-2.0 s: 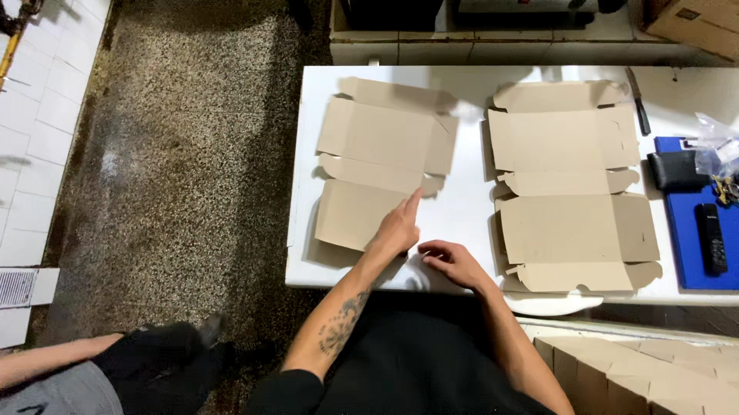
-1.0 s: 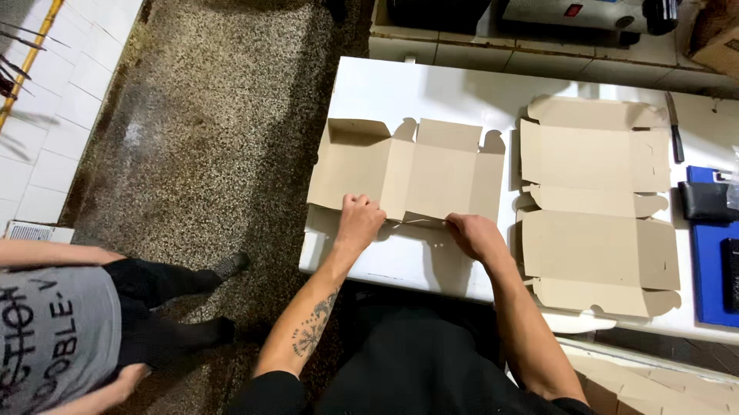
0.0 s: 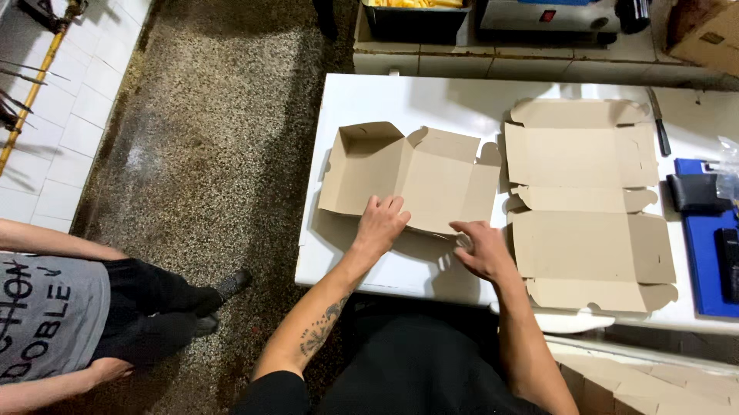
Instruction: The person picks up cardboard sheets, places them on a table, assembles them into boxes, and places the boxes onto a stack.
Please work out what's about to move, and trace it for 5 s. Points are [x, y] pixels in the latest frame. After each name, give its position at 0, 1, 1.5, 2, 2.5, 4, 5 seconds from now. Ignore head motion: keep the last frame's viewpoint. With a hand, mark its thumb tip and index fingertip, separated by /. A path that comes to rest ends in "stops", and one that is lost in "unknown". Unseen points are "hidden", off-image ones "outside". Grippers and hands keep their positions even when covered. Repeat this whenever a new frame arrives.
brown cardboard folding box: [408, 179] [406, 177] [403, 188] [394, 191] [415, 183] [421, 184] [430, 175]
left hand: [397, 221]/[400, 221] [432, 237]/[430, 231] [396, 233]/[395, 239] [425, 235]/[411, 214] [398, 225]/[405, 215] [379, 260]/[376, 266] [415, 240]/[413, 236]
right hand: [456, 252]/[450, 226] [448, 238]/[447, 238] [483, 229]/[495, 227] [454, 243]/[459, 231] [419, 242]/[412, 229] [406, 249]/[407, 249] [447, 226]/[446, 224]

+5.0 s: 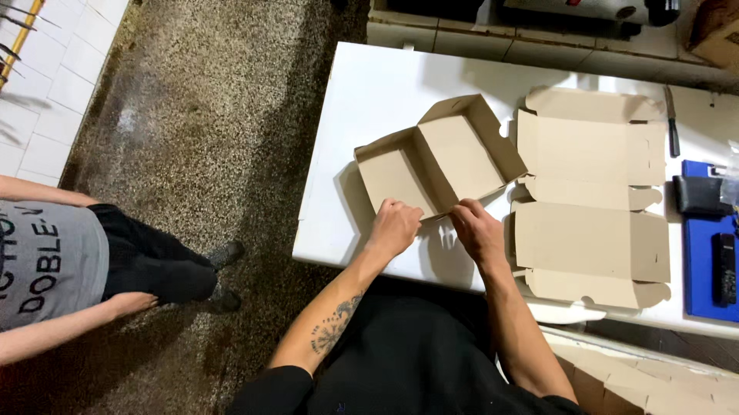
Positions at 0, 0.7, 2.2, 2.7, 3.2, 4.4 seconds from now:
brown cardboard folding box: [439, 159] [434, 159] [428, 161] [421, 170] [421, 210] [428, 220]
left hand: [417, 225]/[416, 221] [416, 222]/[416, 220] [362, 190]/[364, 180] [376, 160]/[363, 115] [334, 206]/[377, 193] [386, 213]/[372, 191]
right hand: [452, 213]/[450, 211] [440, 213]/[438, 214] [489, 132]/[490, 144] [481, 181]/[488, 132] [480, 255]/[473, 210] [471, 225]/[470, 226]

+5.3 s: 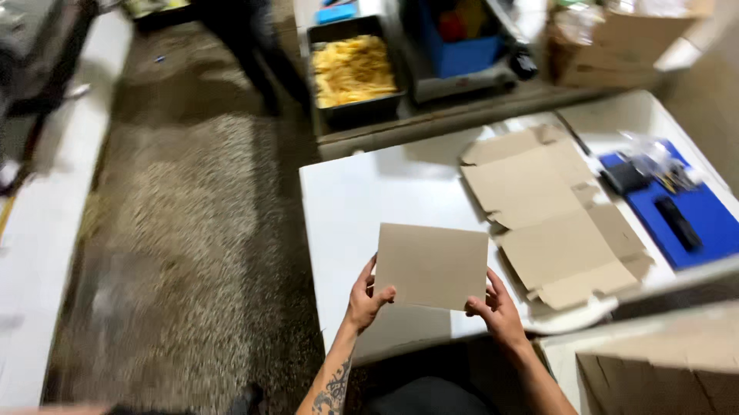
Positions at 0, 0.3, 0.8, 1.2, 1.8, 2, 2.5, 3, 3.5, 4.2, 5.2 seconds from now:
brown cardboard folding box: [431, 266] [525, 295] outside outside outside outside outside outside outside hidden hidden
brown cardboard folding box: [548, 213] [548, 213] [548, 213] [548, 213] [548, 213] [548, 213] [548, 213] [548, 213] [556, 206] [456, 207] [386, 226]
left hand: [394, 288]/[378, 254] [459, 281]/[465, 245] [686, 395]/[731, 326] outside [701, 360]/[711, 315] [549, 304]/[542, 288] [425, 276]/[423, 227] [479, 259]/[482, 250] [502, 217]/[504, 217] [416, 246]/[422, 241] [425, 271]/[428, 265]
right hand: [471, 300]/[481, 265] [560, 391]/[600, 342] outside outside outside outside [505, 365]/[506, 351] [514, 294]/[520, 285] [526, 282]/[527, 269] [493, 276]/[486, 266] [478, 271]/[472, 265]

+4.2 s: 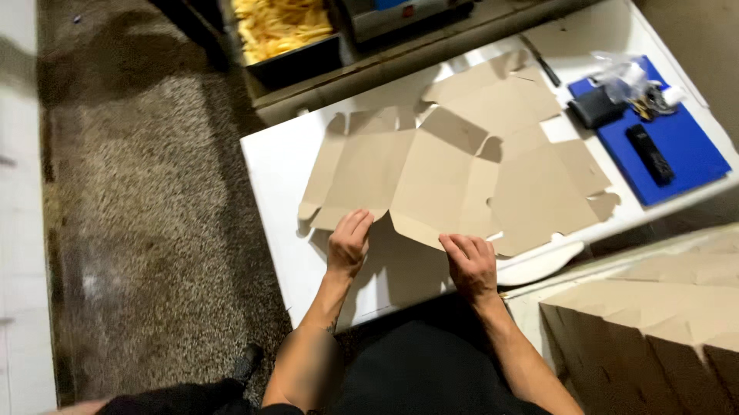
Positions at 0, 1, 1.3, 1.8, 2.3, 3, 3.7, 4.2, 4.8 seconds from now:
brown cardboard folding box: [402, 179] [339, 200] [338, 201] [331, 202] [344, 223] [346, 222] [344, 212] [343, 201] [339, 194]
left hand: [366, 223]/[372, 217] [386, 241]/[389, 234] [387, 233]/[390, 224] [383, 237]/[395, 223] [396, 209]/[393, 190] [389, 195]/[401, 193] [395, 200]/[400, 190] [410, 203]/[412, 191] [426, 194]/[401, 174]
right hand: [448, 246]/[440, 237] [440, 234]/[433, 229] [424, 225]/[420, 221] [414, 223]/[409, 220] [425, 177]/[428, 170] [444, 200]/[446, 196] [444, 216]/[441, 204] [438, 217]/[434, 214] [430, 225]/[427, 219]

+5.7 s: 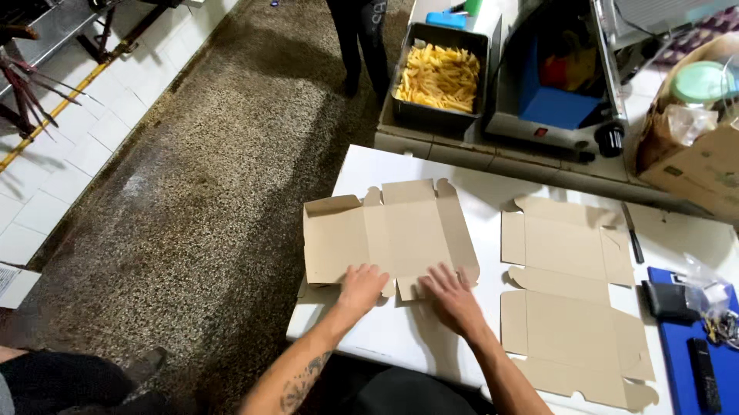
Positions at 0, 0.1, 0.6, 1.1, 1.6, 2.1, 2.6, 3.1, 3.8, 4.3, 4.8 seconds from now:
brown cardboard folding box: [389, 240] [389, 241] [393, 250] [400, 250] [409, 249] [412, 250] [415, 250] [416, 249] [412, 247] stops
left hand: [373, 291]/[383, 283] [378, 291]/[387, 284] [363, 277]/[364, 284] [390, 290]/[396, 285] [404, 286]/[412, 284] [399, 288]/[413, 279] [404, 290]/[408, 291] [430, 297]/[432, 299] [436, 308]/[437, 302] [427, 302]/[433, 306] [426, 311]/[427, 317]
right hand: [435, 301]/[418, 277] [421, 302]/[407, 283] [416, 296]/[415, 300] [407, 292]/[412, 298] [417, 296]/[426, 302] [413, 293]/[418, 298] [459, 319]/[459, 311] [468, 321]/[469, 313] [461, 316]/[463, 313] [441, 310]/[437, 305] [450, 320]/[451, 312]

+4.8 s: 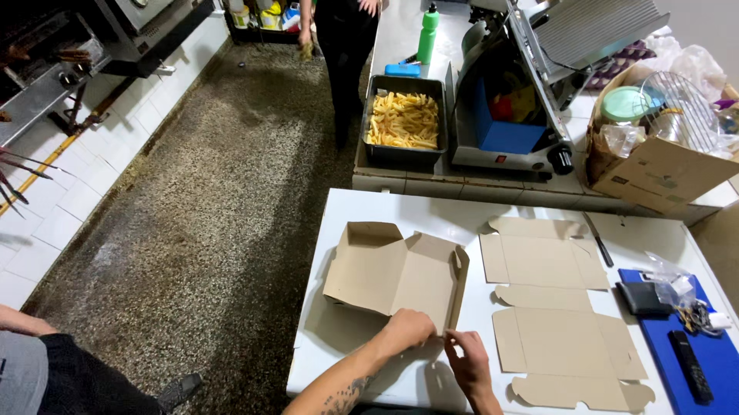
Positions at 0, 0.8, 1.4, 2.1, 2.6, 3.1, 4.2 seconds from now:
brown cardboard folding box: [396, 277] [394, 276] [400, 272] [394, 278] [413, 275] [425, 281] [425, 276]
left hand: [421, 336]/[422, 342] [400, 338]/[410, 339] [369, 321]/[373, 324] [354, 352]/[355, 357] [346, 335]/[346, 341] [368, 330]/[364, 327] [363, 322]/[361, 326]
right hand: [445, 341]/[444, 333] [445, 342]/[447, 330] [433, 344]/[424, 340] [403, 346]/[384, 332] [390, 322]/[389, 327] [394, 330]/[393, 331] [403, 324]/[393, 326]

